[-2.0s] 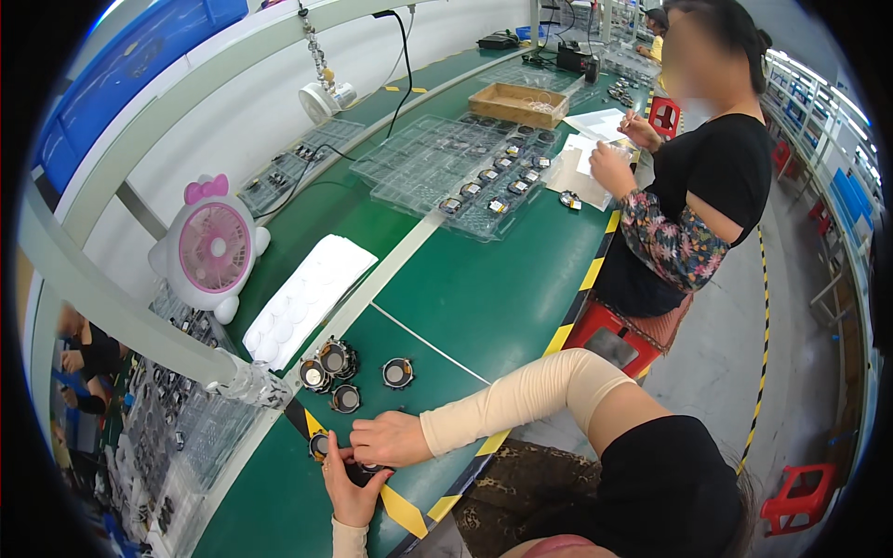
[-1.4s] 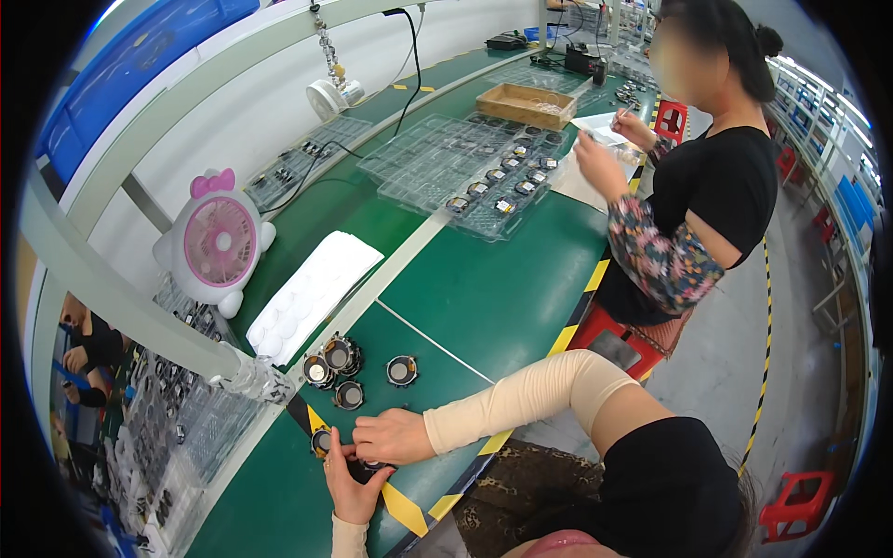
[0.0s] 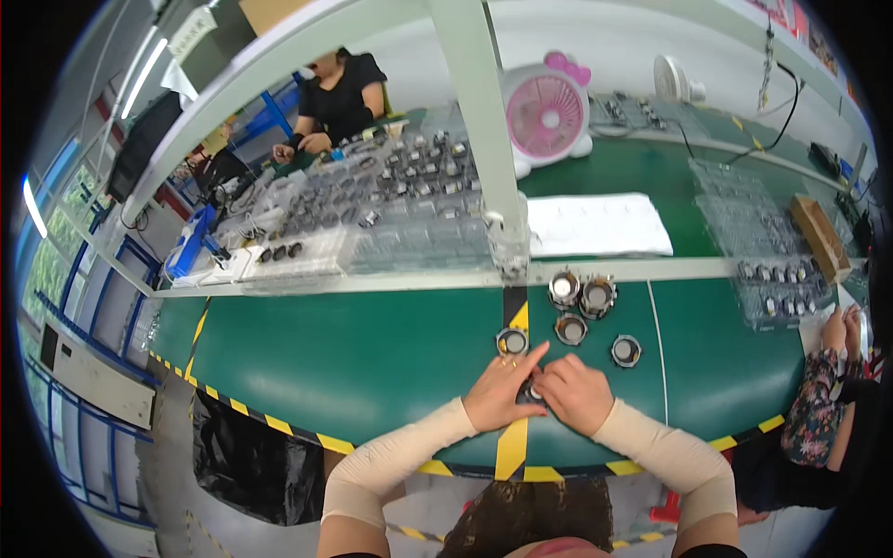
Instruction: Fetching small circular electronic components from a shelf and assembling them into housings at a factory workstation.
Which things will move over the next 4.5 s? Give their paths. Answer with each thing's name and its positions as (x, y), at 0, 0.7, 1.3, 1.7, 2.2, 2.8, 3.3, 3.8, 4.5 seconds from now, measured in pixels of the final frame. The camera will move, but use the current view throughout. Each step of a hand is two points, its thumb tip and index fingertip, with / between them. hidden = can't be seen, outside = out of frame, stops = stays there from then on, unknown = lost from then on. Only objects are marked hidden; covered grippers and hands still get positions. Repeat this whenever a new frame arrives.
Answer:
thin white-handled pick tool: hidden (534, 390) (534, 388) (529, 393) (525, 385) (531, 387) (532, 390) (680, 441) (707, 490)
right hand: (544, 387)/(541, 378) (546, 393)/(534, 378) (543, 386)/(538, 378) (537, 392)/(533, 382) (538, 385)/(534, 375) (541, 392)/(537, 381) (543, 389)/(535, 382) (677, 447)/(614, 502) (761, 489)/(682, 541)

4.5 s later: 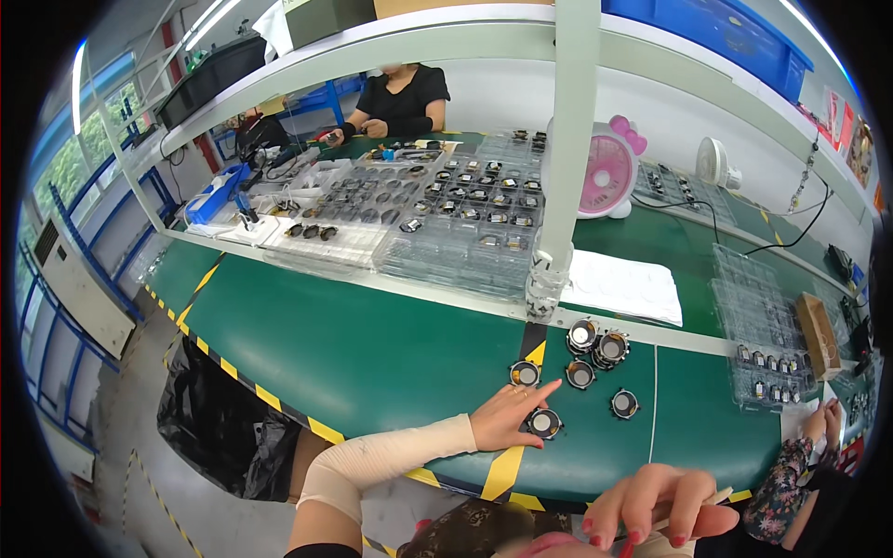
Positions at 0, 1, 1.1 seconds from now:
thin white-handled pick tool: (698, 508) (675, 516) (672, 515)
right hand: (740, 512)/(677, 546) (736, 521)/(660, 555) (734, 519)/(658, 553)

